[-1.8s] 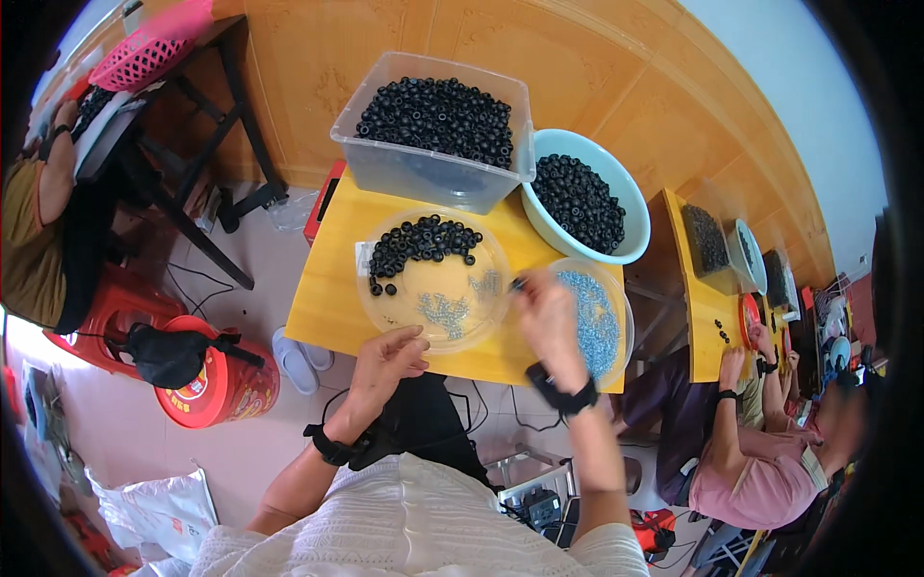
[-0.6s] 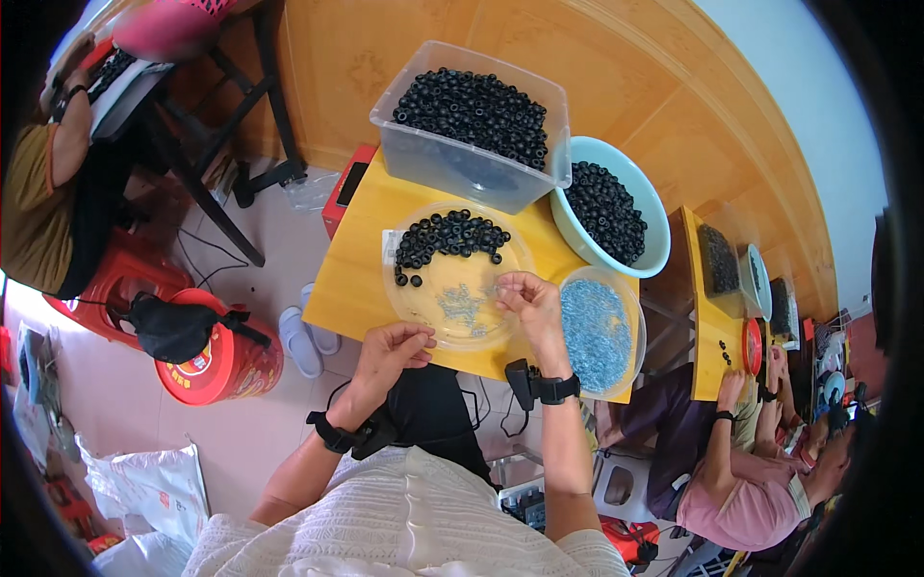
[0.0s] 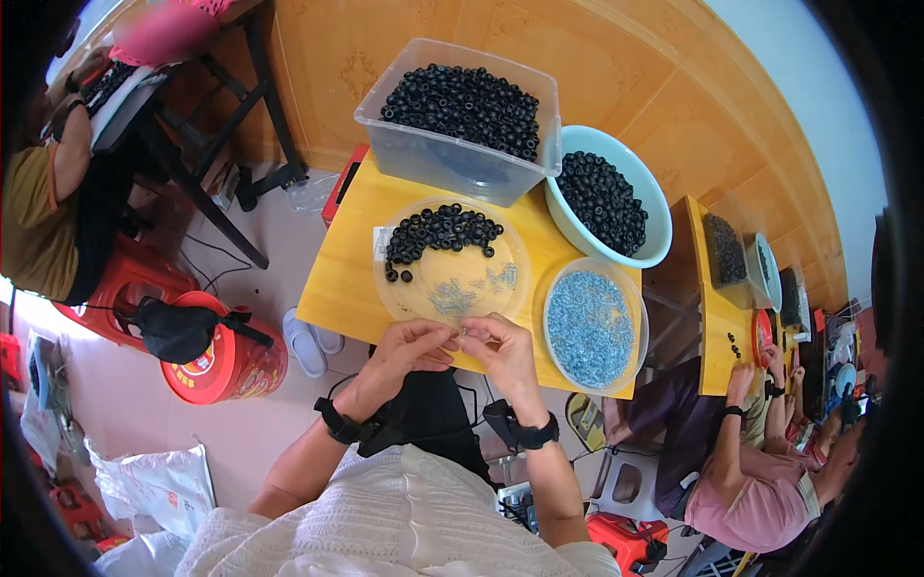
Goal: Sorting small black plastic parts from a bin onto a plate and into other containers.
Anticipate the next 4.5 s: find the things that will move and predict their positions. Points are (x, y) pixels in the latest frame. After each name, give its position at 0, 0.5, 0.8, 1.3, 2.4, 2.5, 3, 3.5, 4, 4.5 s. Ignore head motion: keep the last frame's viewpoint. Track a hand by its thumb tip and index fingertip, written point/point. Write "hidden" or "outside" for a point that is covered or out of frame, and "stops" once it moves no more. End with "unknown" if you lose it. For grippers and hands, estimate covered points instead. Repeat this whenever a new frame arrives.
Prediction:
round black plastic shell: (488, 251) (488, 251) (488, 251) (494, 230) (397, 296) (393, 310) (405, 332) (415, 366) (407, 358) (394, 353)
small metal spring: (458, 333) (464, 341) (485, 328) (487, 327) (476, 333) (463, 333) (427, 338) hidden hidden hidden
left hand: (442, 334)/(452, 336) (454, 338)/(462, 341) (469, 301)/(472, 298) (482, 256)/(485, 252) (393, 301)/(403, 287) (384, 311)/(395, 298) (392, 327)/(406, 318) (409, 363)/(416, 355) (400, 357)/(407, 347) (387, 353)/(393, 342)
right hand: (463, 340)/(461, 325) (464, 349)/(466, 335) (488, 335)/(490, 323) (494, 334)/(497, 323) (482, 336)/(482, 329) (471, 338)/(470, 329) (433, 342)/(433, 332) (421, 366)/(426, 356) (516, 317)/(517, 316) (452, 255)/(450, 248)

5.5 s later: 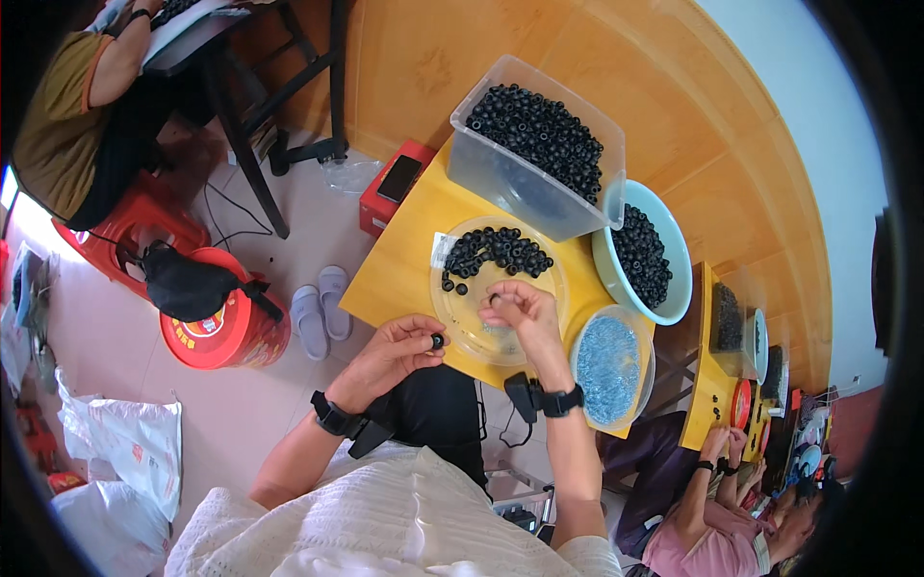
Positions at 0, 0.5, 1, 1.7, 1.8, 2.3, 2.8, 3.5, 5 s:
round black plastic shell: (436, 340) (452, 343) (453, 348) (457, 353) (459, 349) (459, 350) (461, 351) (459, 348) (466, 343)
small black plastic plunger: (492, 299) (466, 344) (461, 350) (466, 349) (467, 349) hidden hidden hidden hidden
left hand: (428, 340)/(438, 331) (444, 347)/(452, 333) (447, 352)/(450, 339) (451, 357)/(455, 345) (451, 353)/(455, 342) (451, 352)/(457, 340) (456, 356)/(459, 346) (453, 350)/(459, 335) (462, 347)/(461, 333)
right hand: (496, 302)/(489, 294) (471, 348)/(466, 337) (470, 353)/(466, 344) (474, 355)/(470, 350) (479, 353)/(473, 345) (481, 349)/(477, 341) (473, 353)/(474, 355) (478, 353)/(476, 347) (463, 356)/(476, 342)

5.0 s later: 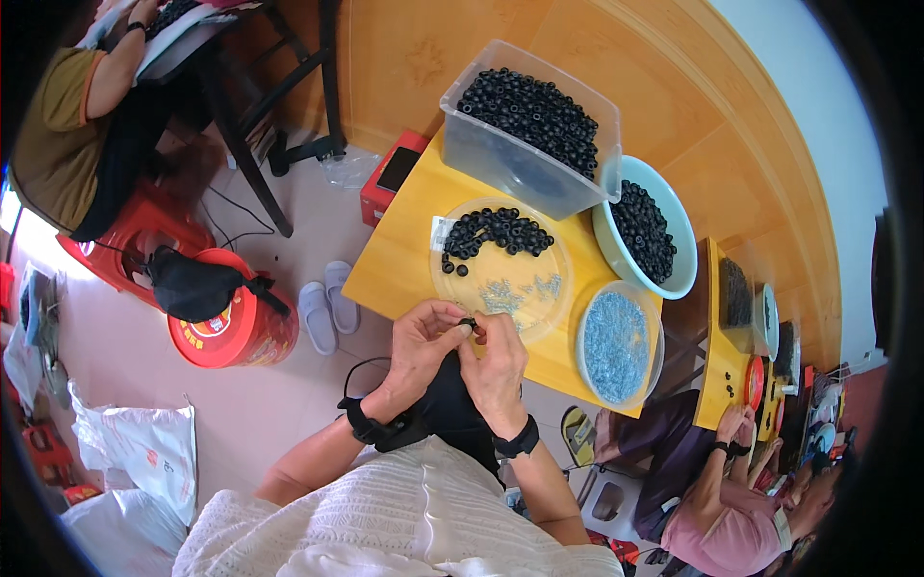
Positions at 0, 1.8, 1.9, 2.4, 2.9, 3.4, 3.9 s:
small metal spring: hidden hidden hidden (524, 303) (508, 310) (489, 323) (491, 324)
left hand: (464, 327)/(462, 313) (454, 335)/(461, 332) (452, 335)/(459, 332) (460, 335)/(467, 331) (502, 309)/(506, 314) (484, 317)/(486, 321) (455, 270)/(459, 257)
right hand: (465, 336)/(478, 321) (538, 299)/(536, 295) (533, 312)/(533, 307) (526, 306)/(527, 304) (512, 308)/(510, 301) (494, 329)/(497, 313) (495, 331)/(499, 321)

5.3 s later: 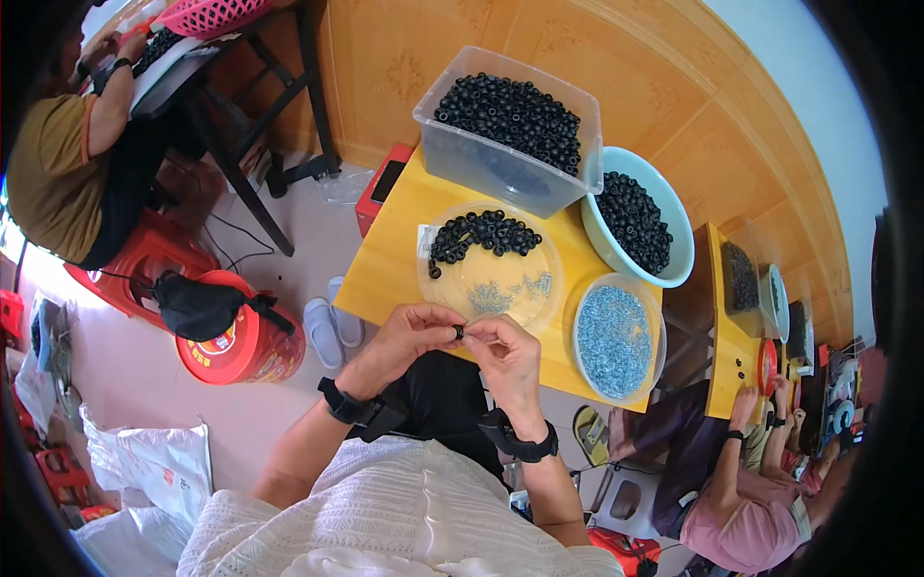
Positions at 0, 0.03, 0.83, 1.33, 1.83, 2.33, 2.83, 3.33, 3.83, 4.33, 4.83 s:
round black plastic shell: (458, 332) (457, 335) (442, 345) (433, 344) (430, 342) (434, 344) (445, 332) (449, 334) (448, 336) (454, 338) (456, 331)
small black plastic plunger: hidden hidden hidden hidden (491, 257) (518, 260) (467, 327) (458, 333) (456, 335) hidden hidden
left hand: (451, 332)/(459, 320) (451, 334)/(459, 322) (435, 346)/(441, 336) (427, 346)/(431, 336) (424, 344)/(430, 333) (426, 344)/(432, 334) (437, 332)/(444, 321) (440, 334)/(447, 323) (443, 336)/(448, 326) (452, 342)/(453, 332) (455, 339)/(455, 328)
right hand: (468, 339)/(470, 332) (467, 341)/(469, 334) (513, 279)/(508, 263) (523, 268)/(514, 251) (500, 261)/(497, 254) (523, 263)/(516, 251) (474, 331)/(474, 311) (470, 336)/(466, 315) (468, 338)/(463, 318) (467, 338)/(463, 322) (470, 334)/(472, 333)

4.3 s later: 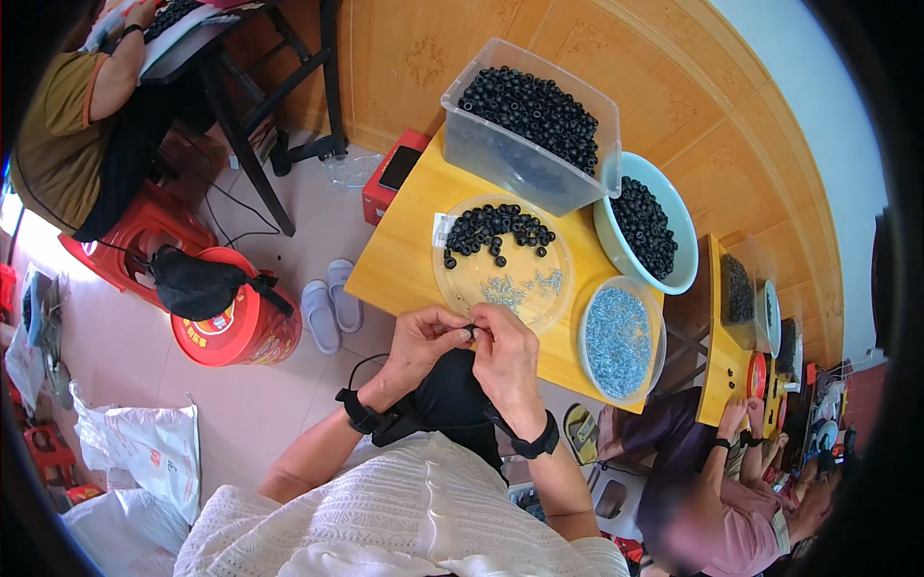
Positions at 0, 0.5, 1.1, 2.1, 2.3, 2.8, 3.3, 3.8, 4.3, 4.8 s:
round black plastic shell: (469, 330) (472, 323) (467, 320) (473, 335) (550, 302) hidden hidden hidden hidden hidden
round black plastic shell: (540, 251) (540, 251) (540, 251) (540, 251) (540, 251) (540, 251) (539, 249) (464, 333) (454, 331) (448, 331)
left hand: (465, 334)/(467, 324) (469, 331)/(470, 320) (463, 323)/(463, 315) (471, 337)/(476, 332) (468, 326)/(468, 314) (460, 333)/(464, 328) (455, 332)/(461, 327) (454, 326)/(463, 319) (446, 324)/(454, 320) (440, 324)/(448, 321)
right hand: (482, 331)/(479, 314) (485, 327)/(487, 326) (468, 330)/(478, 318) (480, 344)/(486, 335) (549, 312)/(554, 299) (603, 258)/(603, 246) (542, 255)/(542, 246) (465, 338)/(468, 327) (556, 316)/(555, 310) (554, 317)/(554, 309)

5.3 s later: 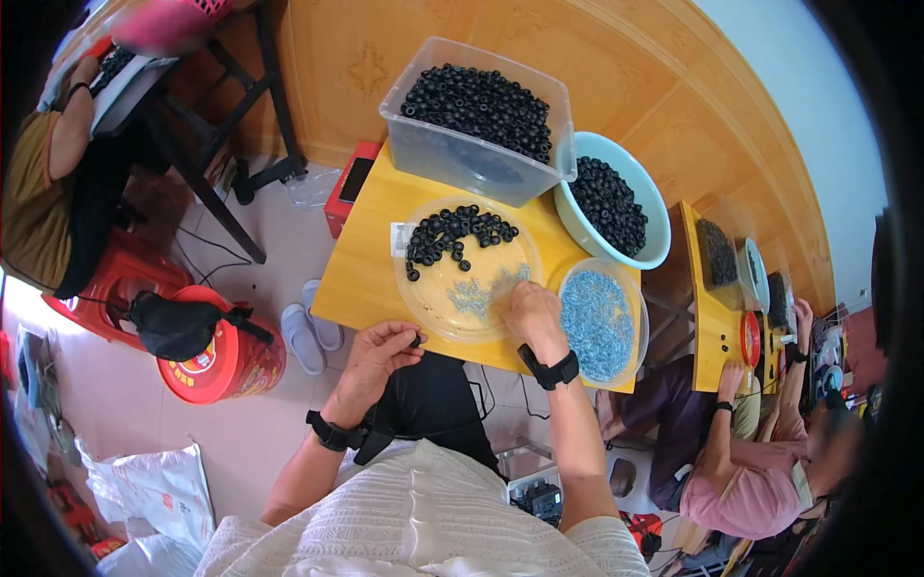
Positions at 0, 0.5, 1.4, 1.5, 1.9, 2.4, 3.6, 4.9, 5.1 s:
round black plastic shell: (416, 340) (420, 341) (436, 342) (438, 347) (434, 357) (418, 350) (438, 337) (447, 338) (452, 336)
small black plastic plunger: hidden hidden hidden hidden hidden (480, 233) (455, 333) (454, 334) hidden
left hand: (408, 333)/(415, 329) (413, 334)/(420, 330) (430, 342)/(435, 332) (432, 346)/(437, 338) (428, 357)/(433, 347) (414, 351)/(418, 340) (431, 337)/(436, 326) (445, 343)/(443, 333) (447, 342)/(444, 332)
right hand: (510, 308)/(517, 302) (503, 306)/(507, 299) (451, 346)/(445, 339) (450, 349)/(446, 342) (444, 351)/(446, 345) (494, 238)/(486, 235) (465, 336)/(457, 324) (461, 336)/(459, 328) (461, 341)/(461, 333)

